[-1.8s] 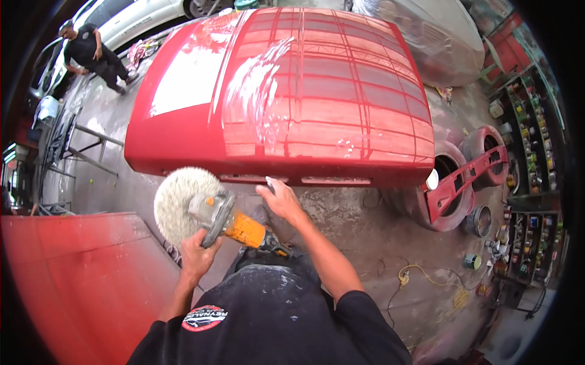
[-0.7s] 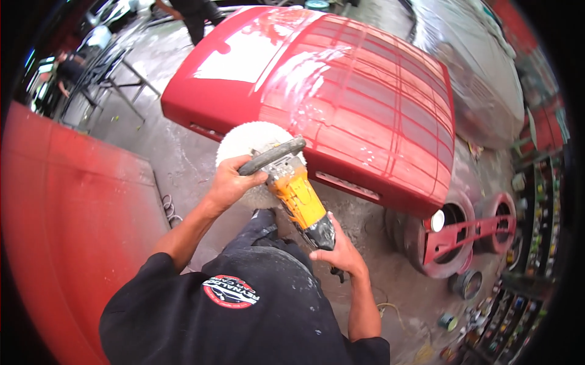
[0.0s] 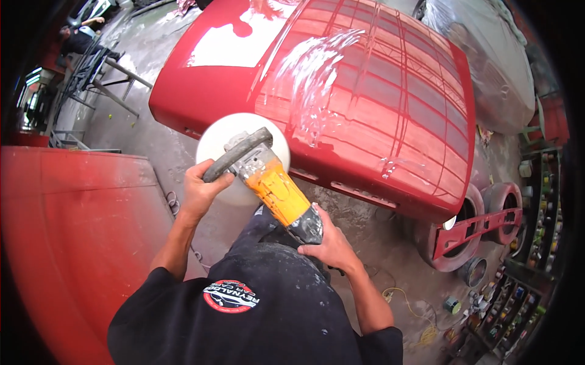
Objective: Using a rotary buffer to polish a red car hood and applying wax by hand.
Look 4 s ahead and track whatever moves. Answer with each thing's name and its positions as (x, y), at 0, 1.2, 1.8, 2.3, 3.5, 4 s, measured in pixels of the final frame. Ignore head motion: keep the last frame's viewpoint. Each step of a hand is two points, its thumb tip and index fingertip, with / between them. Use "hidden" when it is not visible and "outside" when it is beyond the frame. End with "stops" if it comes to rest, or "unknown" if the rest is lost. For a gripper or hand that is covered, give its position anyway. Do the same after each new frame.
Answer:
yellow rotary buffer with white wool pad: (263, 177) (324, 155) (281, 146) (330, 157) (339, 181) (303, 171)
left hand: (231, 175)/(227, 175) (299, 130)/(292, 131) (248, 128)/(243, 132) (305, 131)/(297, 132) (318, 163)/(312, 162) (275, 156)/(268, 159)
right hand: (300, 250)/(317, 204) (316, 241)/(348, 208) (295, 230)/(321, 192) (317, 239)/(350, 209) (321, 259)/(353, 233) (304, 252)/(334, 218)

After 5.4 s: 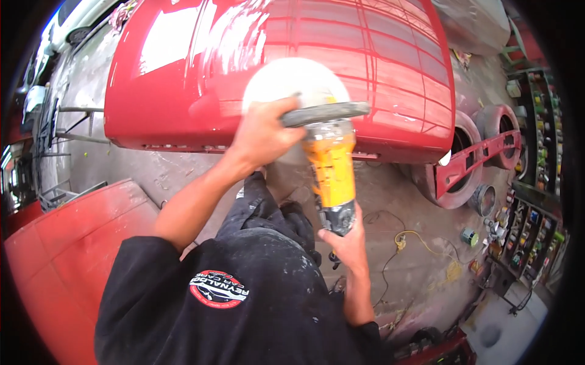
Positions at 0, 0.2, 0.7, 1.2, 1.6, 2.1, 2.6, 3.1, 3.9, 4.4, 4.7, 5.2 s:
yellow rotary buffer with white wool pad: (327, 142) (405, 152) (389, 133) (325, 120) (414, 134) (415, 146) (313, 157) (303, 99) (352, 85) (342, 64) (331, 81) (333, 119)
left hand: (301, 123)/(296, 118) (400, 124)/(401, 115) (379, 105)/(376, 96) (294, 97)/(286, 99) (409, 104)/(410, 96) (410, 124)/(411, 116) (278, 150)/(270, 152) (254, 76)/(246, 79) (322, 48)/(325, 40) (306, 28)/(308, 21) (297, 54)/(295, 52) (298, 92)/(290, 92)
right hand: (321, 232)/(348, 196) (371, 227)/(390, 207) (362, 217)/(386, 190) (326, 217)/(355, 177) (375, 211)/(397, 189) (384, 224)/(403, 202) (339, 247)/(364, 202) (335, 227)/(366, 169) (368, 194)/(380, 161) (361, 171)/(371, 137) (349, 187)/(367, 147) (343, 223)/(371, 178)

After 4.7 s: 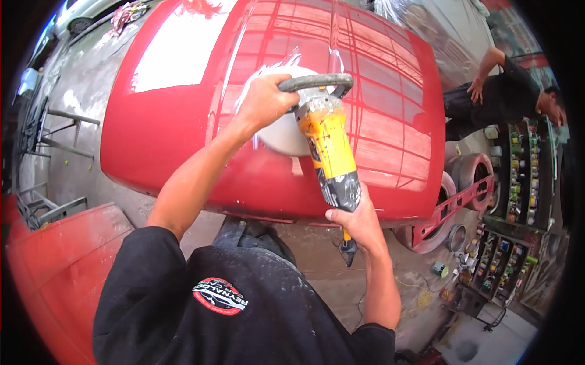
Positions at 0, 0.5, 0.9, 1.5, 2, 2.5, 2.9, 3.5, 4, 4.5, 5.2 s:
yellow rotary buffer with white wool pad: (320, 122) (318, 155) (319, 138) (334, 109) (336, 117) (312, 186) (318, 179) (327, 91) (320, 125) (321, 188) (333, 135)
left hand: (294, 96)/(292, 93) (292, 131)/(285, 129) (292, 111)/(287, 110) (313, 69)/(310, 62) (313, 86)/(314, 80) (282, 170)/(274, 167) (292, 159)/(286, 156) (301, 57)/(299, 51) (292, 98)/(293, 92) (292, 170)/(285, 168) (316, 100)/(316, 94)
right hand: (328, 215)/(345, 180) (322, 246)/(346, 207) (328, 235)/(346, 196) (345, 199)/(353, 173) (344, 213)/(355, 184) (325, 274)/(345, 233) (331, 272)/(349, 229) (339, 179)/(345, 158) (333, 219)/(348, 181) (335, 278)/(354, 233) (344, 223)/(354, 194)

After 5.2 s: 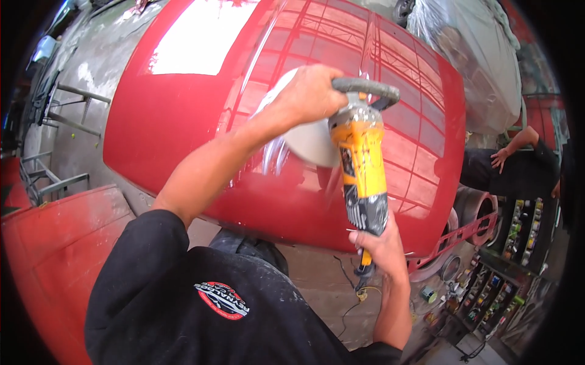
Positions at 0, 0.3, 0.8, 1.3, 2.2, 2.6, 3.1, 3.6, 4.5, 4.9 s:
yellow rotary buffer with white wool pad: (356, 139) (372, 107) (365, 120) (351, 152) (366, 114) (365, 111) (352, 151) (339, 166) (321, 143) (327, 108)
left hand: (343, 97)/(344, 91) (372, 58)/(370, 52) (366, 75)/(363, 66) (345, 121)/(345, 114) (370, 70)/(366, 61) (367, 63)/(363, 54) (346, 114)/(347, 109) (321, 138)/(322, 130) (280, 117)/(266, 123) (289, 68)/(287, 55)
right hand: (352, 237)/(368, 206) (366, 197)/(374, 180) (354, 214)/(365, 192) (331, 250)/(348, 222) (354, 208)/(363, 189) (358, 199)/(364, 184) (333, 244)/(349, 216) (325, 268)/(351, 230) (353, 255)/(369, 200) (352, 219)/(360, 181)

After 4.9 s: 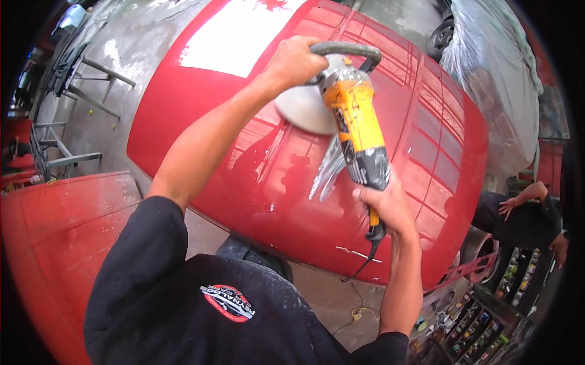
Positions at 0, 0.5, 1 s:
yellow rotary buffer with white wool pad: (347, 99) (346, 109) (329, 121)
left hand: (323, 63)/(322, 54) (322, 75)/(321, 72) (290, 92)/(282, 93)
right hand: (356, 196)/(367, 167) (356, 210)/(369, 176) (343, 235)/(371, 185)

